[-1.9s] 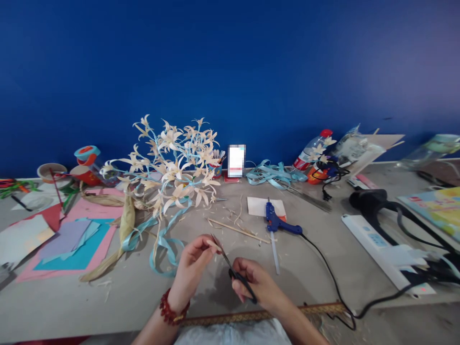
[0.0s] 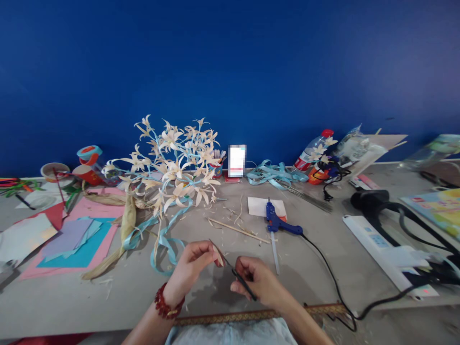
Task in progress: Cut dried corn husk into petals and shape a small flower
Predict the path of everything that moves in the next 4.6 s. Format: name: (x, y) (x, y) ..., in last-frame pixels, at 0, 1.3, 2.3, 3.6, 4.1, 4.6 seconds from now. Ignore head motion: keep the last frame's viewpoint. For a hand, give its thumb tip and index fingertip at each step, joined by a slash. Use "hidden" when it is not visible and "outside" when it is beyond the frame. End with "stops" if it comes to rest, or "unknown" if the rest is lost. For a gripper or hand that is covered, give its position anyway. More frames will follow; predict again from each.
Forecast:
black-handled scissors: (235, 273) (242, 249) (236, 274) (237, 274) (233, 262) (233, 268)
small corn husk petal: (217, 254) (222, 253) (215, 250) (215, 251) (207, 246) (217, 239)
left hand: (219, 251)/(220, 265) (223, 251)/(224, 260) (219, 248)/(218, 257) (218, 249)/(216, 256) (209, 241)/(210, 249) (218, 239)/(218, 245)
right hand: (227, 290)/(244, 280) (225, 262)/(235, 252) (230, 284)/(240, 280) (228, 291)/(246, 282) (236, 273)/(244, 269) (233, 266)/(235, 257)

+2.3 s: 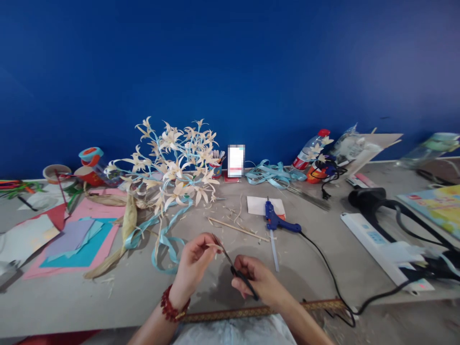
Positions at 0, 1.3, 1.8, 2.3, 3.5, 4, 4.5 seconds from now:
black-handled scissors: (235, 270) (236, 271) (233, 260) (232, 265) stops
small corn husk petal: (215, 247) (214, 248) (207, 243) (216, 237) (219, 236) (217, 233) (217, 237)
left hand: (218, 245)/(218, 254) (217, 246)/(216, 254) (209, 238)/(209, 246) (218, 236)/(217, 243) (216, 234)/(218, 237) (214, 234)/(218, 236) (211, 234)/(213, 239)
right hand: (230, 280)/(239, 277) (228, 287)/(245, 278) (235, 271)/(244, 266) (232, 263)/(234, 254) (221, 233)/(222, 233) (220, 235)/(220, 230) (222, 235)/(222, 240)

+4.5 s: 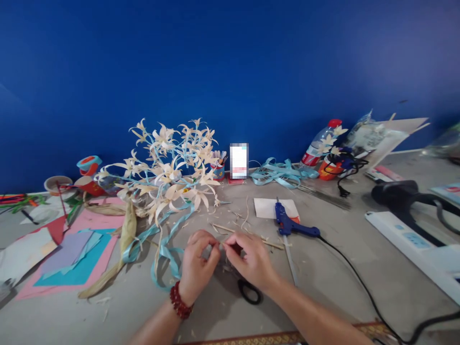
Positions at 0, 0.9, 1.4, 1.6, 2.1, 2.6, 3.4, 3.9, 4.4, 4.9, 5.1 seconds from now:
right hand: (227, 244)/(227, 250) (230, 241)/(229, 247) (230, 241)/(229, 246) (227, 245)/(225, 246) (231, 240)/(228, 238) (234, 241)/(232, 245) (236, 234)/(234, 236) (232, 238)/(230, 239) (228, 245)/(227, 248) (230, 243)/(230, 247) (227, 246)/(227, 249)

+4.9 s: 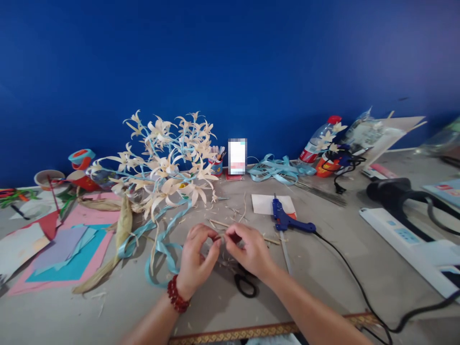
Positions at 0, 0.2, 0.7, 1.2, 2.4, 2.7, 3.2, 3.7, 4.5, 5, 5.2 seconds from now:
small corn husk petal: (222, 237) (221, 238) (220, 238) (221, 236) (221, 235) (222, 238) (222, 237) (220, 237) (223, 240) (223, 250) (222, 253)
left hand: (215, 239)/(218, 242) (217, 241)/(220, 247) (216, 241)/(219, 248) (217, 239)/(220, 244) (216, 241)/(223, 243) (216, 242)/(221, 248) (217, 241)/(221, 246) (214, 241)/(219, 246) (212, 243)/(222, 235) (220, 249)/(219, 256) (216, 249)/(216, 258)
right hand: (228, 239)/(228, 243) (224, 241)/(224, 244) (226, 241)/(225, 243) (226, 239)/(225, 242) (226, 239)/(225, 240) (230, 236)/(229, 239) (228, 238)/(227, 241) (229, 237)/(227, 239) (225, 240)/(229, 241) (224, 248)/(228, 251) (228, 248)/(232, 250)

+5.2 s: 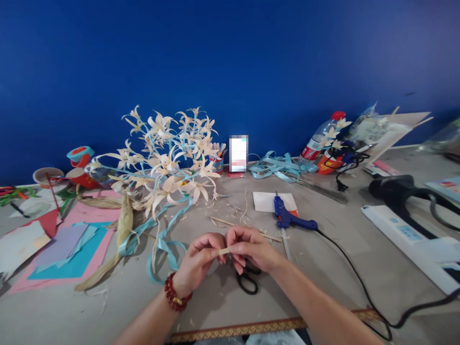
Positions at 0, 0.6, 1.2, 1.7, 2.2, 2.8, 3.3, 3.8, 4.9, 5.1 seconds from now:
right hand: (230, 246)/(234, 248) (234, 244)/(238, 245) (235, 240)/(238, 241) (226, 249)/(230, 251) (234, 244)/(235, 245) (242, 242)/(242, 246) (240, 237)/(241, 243) (227, 248)/(232, 253) (244, 230)/(245, 234) (231, 242)/(235, 246)

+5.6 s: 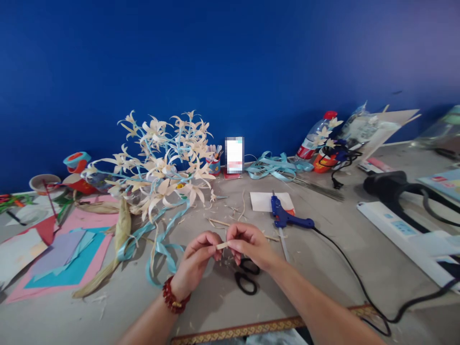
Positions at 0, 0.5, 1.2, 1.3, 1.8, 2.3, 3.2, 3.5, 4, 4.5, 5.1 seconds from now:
black-handled scissors: (239, 272) (239, 272) (239, 272) (239, 272) (239, 272) (237, 270) (233, 256) (233, 256) (233, 255) (233, 255) (240, 265)
small corn husk petal: (222, 245) (217, 238) (215, 234) (215, 234) (206, 230) (203, 229) (206, 231) (206, 231) (206, 230) (205, 231) (204, 227)
left hand: (215, 246)/(217, 250) (214, 238)/(214, 239) (214, 236)/(213, 235) (214, 236)/(213, 237) (209, 232)/(206, 234) (205, 231)/(202, 233) (208, 234)/(206, 238) (208, 234)/(206, 236) (208, 234)/(206, 237) (208, 234)/(206, 237) (207, 229)/(204, 231)
right hand: (227, 242)/(231, 246) (222, 239)/(225, 243) (220, 238)/(221, 241) (220, 238)/(221, 242) (230, 257)/(238, 257) (254, 274)/(252, 270) (234, 268)/(241, 263) (234, 267)/(242, 263) (235, 268)/(242, 264) (235, 267)/(243, 265) (238, 275)/(249, 275)

